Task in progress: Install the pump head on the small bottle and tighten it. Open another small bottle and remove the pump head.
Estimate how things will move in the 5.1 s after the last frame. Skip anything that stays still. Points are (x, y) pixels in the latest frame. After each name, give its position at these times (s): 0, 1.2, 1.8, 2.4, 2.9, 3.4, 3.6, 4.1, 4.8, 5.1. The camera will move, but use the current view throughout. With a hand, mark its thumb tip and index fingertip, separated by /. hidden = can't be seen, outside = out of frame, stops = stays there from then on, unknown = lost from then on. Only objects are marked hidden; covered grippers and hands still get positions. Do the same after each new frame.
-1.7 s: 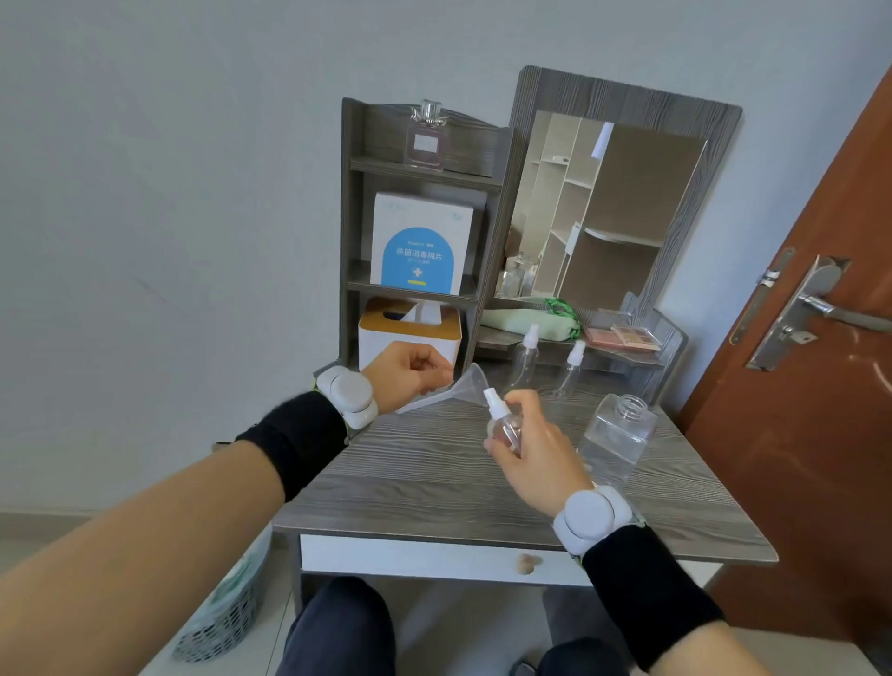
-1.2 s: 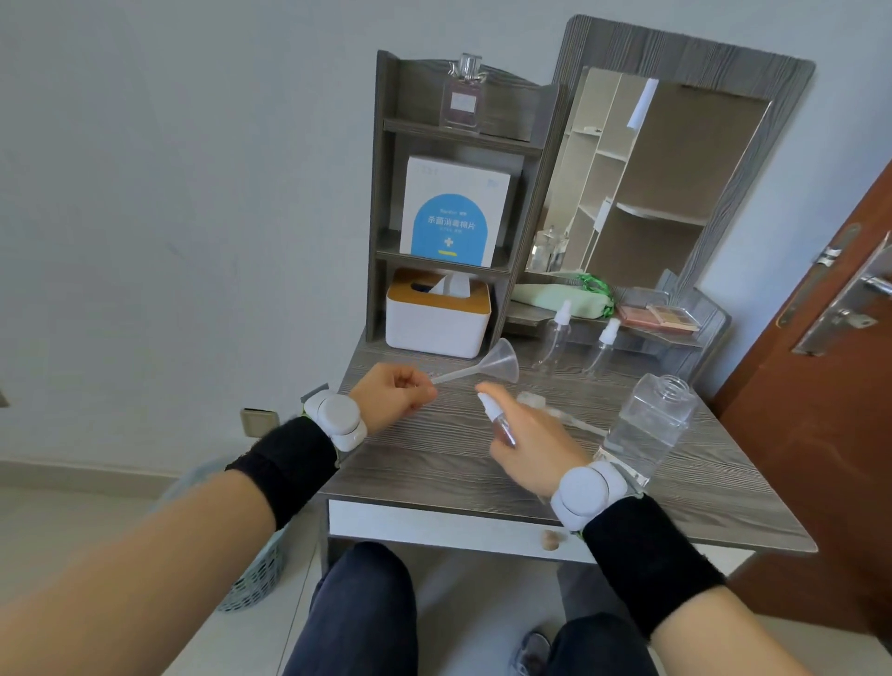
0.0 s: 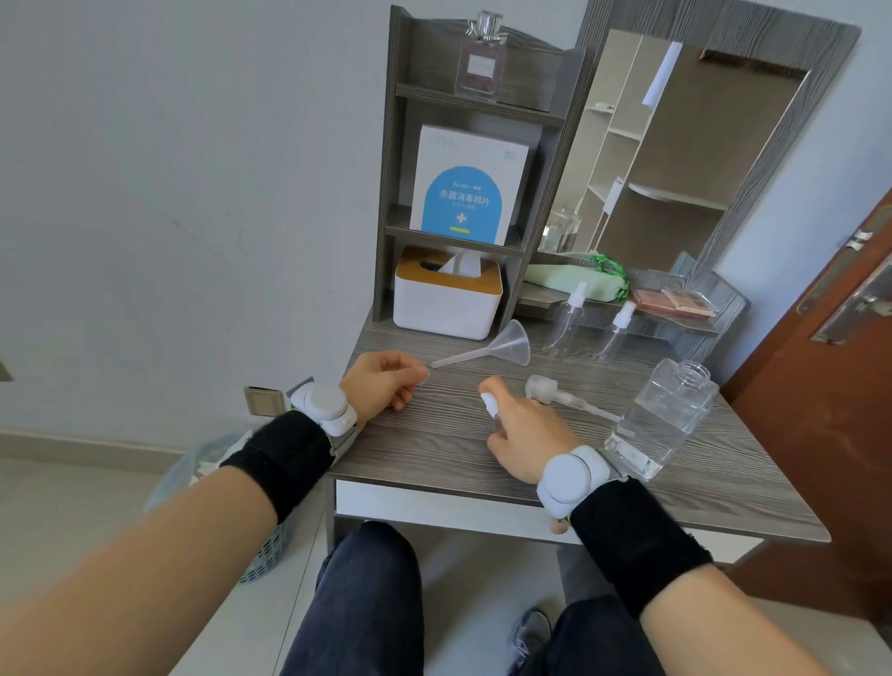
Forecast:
small clear spray bottle: (493, 411) (528, 402) (540, 373) (562, 308) (540, 314) (533, 324) (533, 322) (536, 321) stops
small clear spray bottle: (564, 326) (564, 326) (564, 326) (564, 326) (564, 326) (563, 325) (572, 320) (573, 305) (528, 381) (522, 389)
small white spray pump head with tube: (577, 295) (577, 295) (577, 295) (577, 295) (577, 295) (575, 296) (587, 288) (603, 259) (572, 316) (562, 329)
left hand: (426, 371)/(424, 377) (482, 356)/(488, 362) (527, 340)/(519, 352) (561, 269)/(554, 268) (554, 264)/(560, 263) (549, 279)/(552, 272) (551, 278)/(551, 265) (600, 305)/(568, 296) (560, 374)/(540, 367) (550, 380)/(531, 375)
right hand: (503, 430)/(488, 402) (501, 415)/(515, 407) (527, 388)/(538, 382) (540, 322)/(562, 279) (581, 287)/(577, 265) (588, 289)/(576, 295) (605, 282)/(591, 284) (597, 238)/(608, 264) (553, 325)/(559, 328) (539, 317)/(564, 331)

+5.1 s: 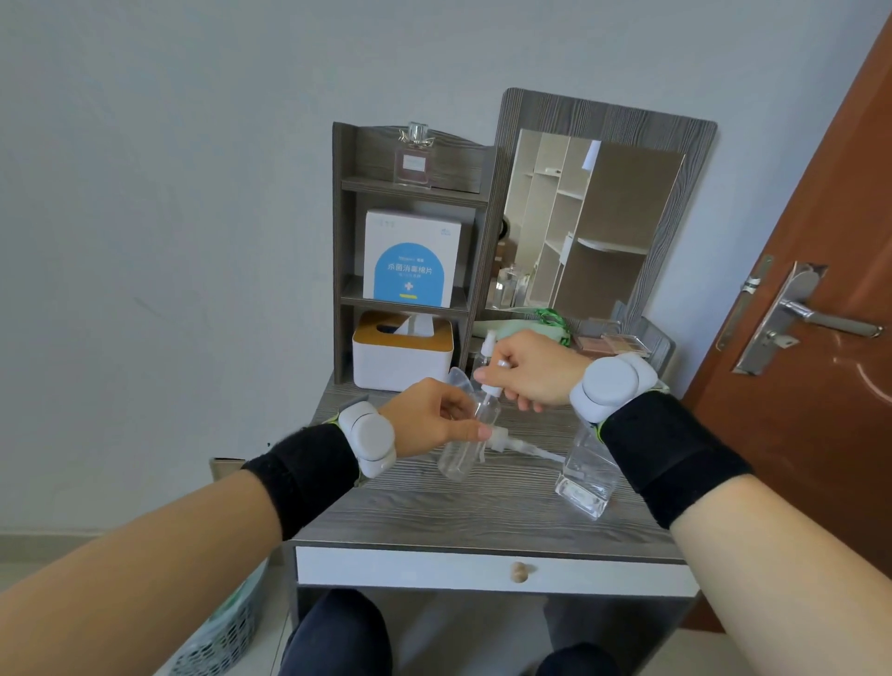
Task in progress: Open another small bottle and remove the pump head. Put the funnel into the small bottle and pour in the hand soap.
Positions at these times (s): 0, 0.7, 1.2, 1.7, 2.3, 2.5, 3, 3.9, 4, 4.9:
small clear spray bottle: (468, 439) (460, 463) (467, 463) (468, 462) (468, 462) (468, 462) (472, 462) (476, 467) stops
small white spray pump head with tube: (495, 382) (529, 344) (490, 409) (490, 418) (491, 423) hidden hidden hidden hidden hidden
translucent plastic funnel: (457, 381) (457, 381) (457, 381) (453, 389) (455, 346) (453, 313) (464, 323) (485, 371) (484, 372) (493, 377)
left hand: (490, 429)/(475, 426) (470, 470)/(461, 446) (478, 460)/(472, 435) (424, 406)/(412, 400) (430, 377)/(422, 379) (442, 360)/(433, 368) (471, 376)/(471, 383) (487, 419)/(473, 422) (486, 420)/(474, 423) (486, 424)/(474, 434)
right hand: (475, 372)/(499, 384) (536, 330)/(523, 341) (499, 408)/(486, 407) (497, 418)/(487, 415) (512, 407)/(484, 407) (502, 456)/(481, 421) (452, 462)/(461, 446) (459, 485)/(478, 462) (481, 469)/(502, 447) (564, 467)/(606, 450)

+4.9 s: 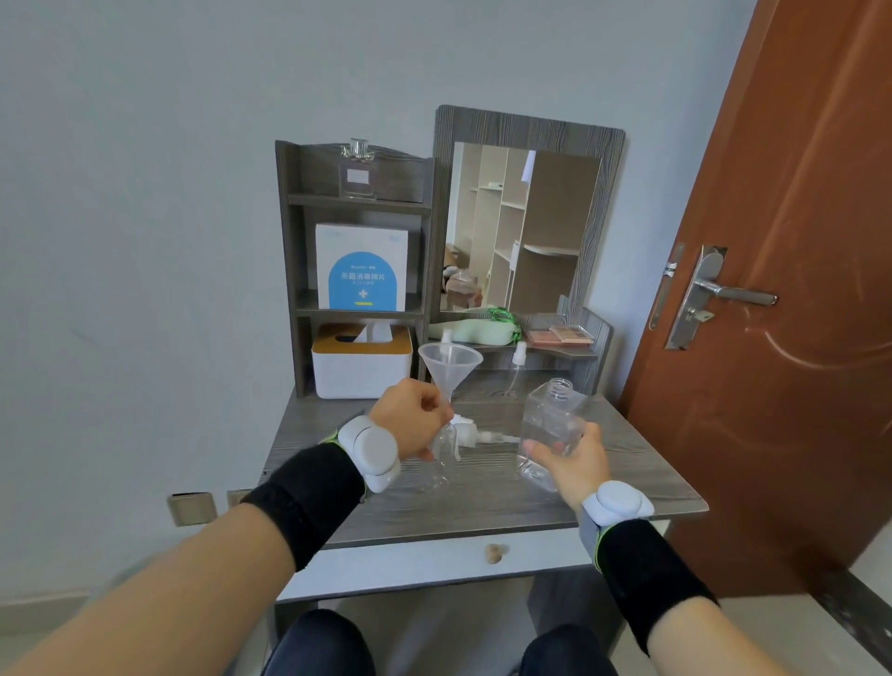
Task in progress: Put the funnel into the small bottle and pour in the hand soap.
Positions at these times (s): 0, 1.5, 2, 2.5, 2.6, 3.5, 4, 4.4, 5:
large clear square soap bottle: (551, 432) (520, 326) (520, 322) (518, 317) (518, 316) (518, 314) stops
right hand: (523, 444)/(559, 424) (520, 357)/(540, 294) (527, 355)/(540, 290) (524, 351)/(537, 284) (524, 351)/(537, 284) (527, 348)/(535, 280) (527, 346)/(536, 277) stops

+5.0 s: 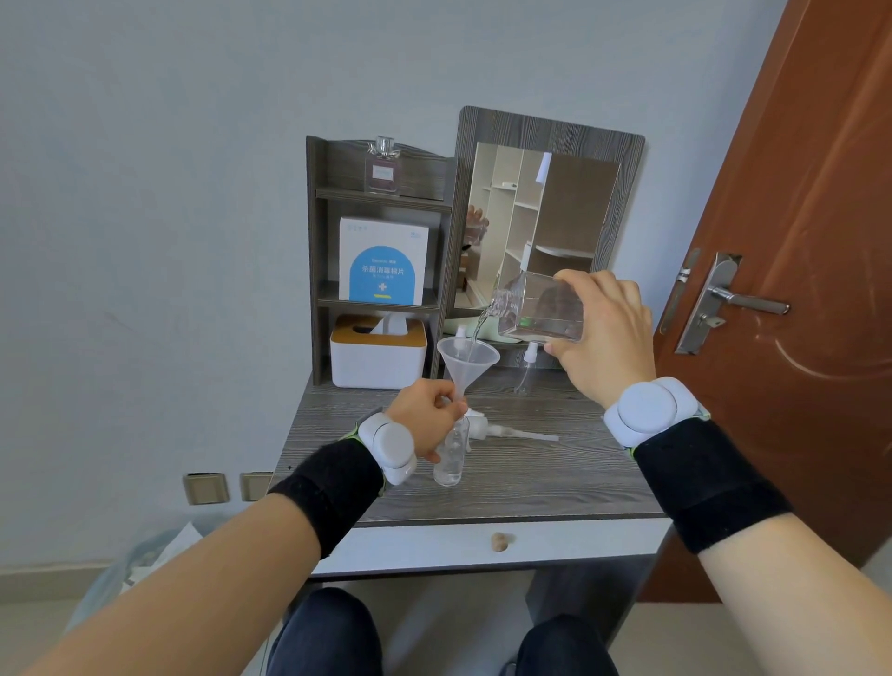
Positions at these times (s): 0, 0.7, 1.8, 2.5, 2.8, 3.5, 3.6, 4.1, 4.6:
large clear square soap bottle: (541, 308) (541, 305) (543, 304) (542, 302) (542, 301) (537, 299) (534, 301) (554, 382) (556, 430)
right hand: (547, 341)/(560, 276) (552, 339)/(559, 274) (554, 336)/(561, 272) (554, 335)/(560, 268) (553, 331)/(561, 265) (542, 333)/(557, 265) (526, 340)/(550, 275) (528, 399)/(567, 373) (535, 439)/(571, 423)

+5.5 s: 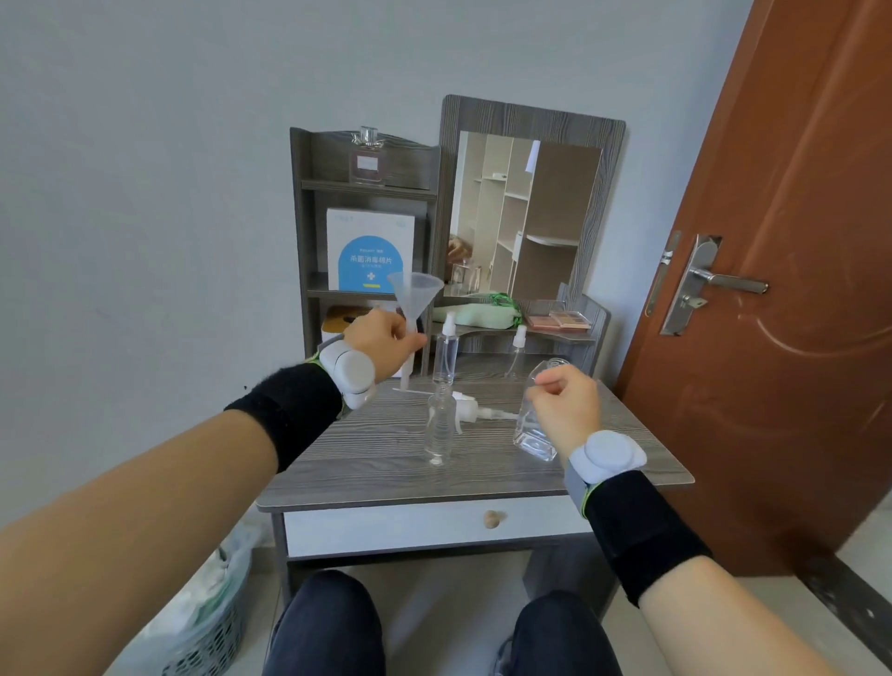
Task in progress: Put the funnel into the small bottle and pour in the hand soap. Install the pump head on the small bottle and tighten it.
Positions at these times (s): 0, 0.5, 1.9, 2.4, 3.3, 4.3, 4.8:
small clear spray bottle: (440, 428) (440, 422) (488, 417) (488, 418) (485, 420) (477, 420) (476, 419)
small white spray pump head with tube: hidden hidden (483, 343) (481, 285) (490, 381) (482, 377) (481, 378)
translucent plastic funnel: (414, 297) (405, 388) hidden hidden (295, 382) hidden hidden
left hand: (421, 334)/(398, 349) (391, 417)/(375, 420) (482, 346)/(479, 342) (486, 302)/(486, 293) (501, 398)/(491, 390) (489, 386)/(480, 380) (489, 394)/(487, 376)
right hand: (532, 394)/(534, 381) (416, 436)/(434, 407) (475, 427)/(481, 414) (475, 429)/(482, 414) (474, 424)/(481, 410) (465, 425)/(470, 402) (467, 426)/(472, 411)

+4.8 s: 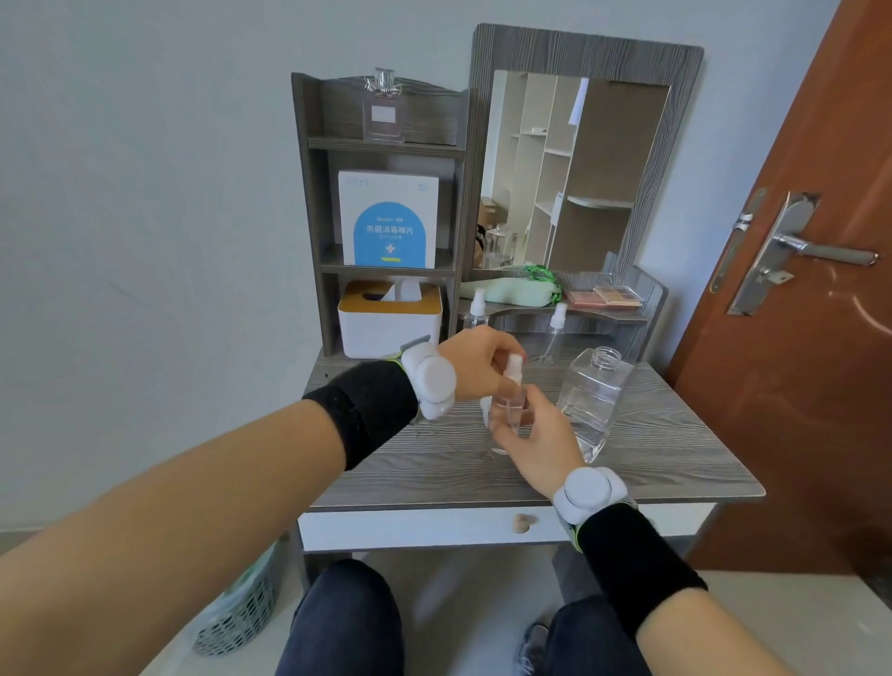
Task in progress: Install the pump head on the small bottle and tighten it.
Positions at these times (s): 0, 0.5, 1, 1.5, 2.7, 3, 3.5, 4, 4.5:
small clear spray bottle: (506, 417) (506, 416) (505, 415) (509, 415) (523, 396) (544, 402) hidden hidden hidden
small white spray pump head with tube: (513, 369) (514, 368) (512, 365) (518, 365) (524, 345) (541, 347) (506, 358) (502, 363) (500, 368)
left hand: (521, 389)/(520, 367) (525, 384)/(503, 376) (523, 363)/(511, 367) (529, 361)/(514, 367) (542, 356)/(511, 366) (489, 352)/(498, 361) (452, 346)/(454, 349) (458, 351)/(452, 351) (459, 346)/(455, 356)
right hand: (495, 423)/(501, 405) (494, 422)/(499, 393) (486, 419)/(500, 402) (489, 416)/(505, 405) (506, 399)/(536, 315) (533, 378)/(533, 324) (503, 372)/(506, 354) (503, 375)/(504, 355) (500, 379)/(501, 363)

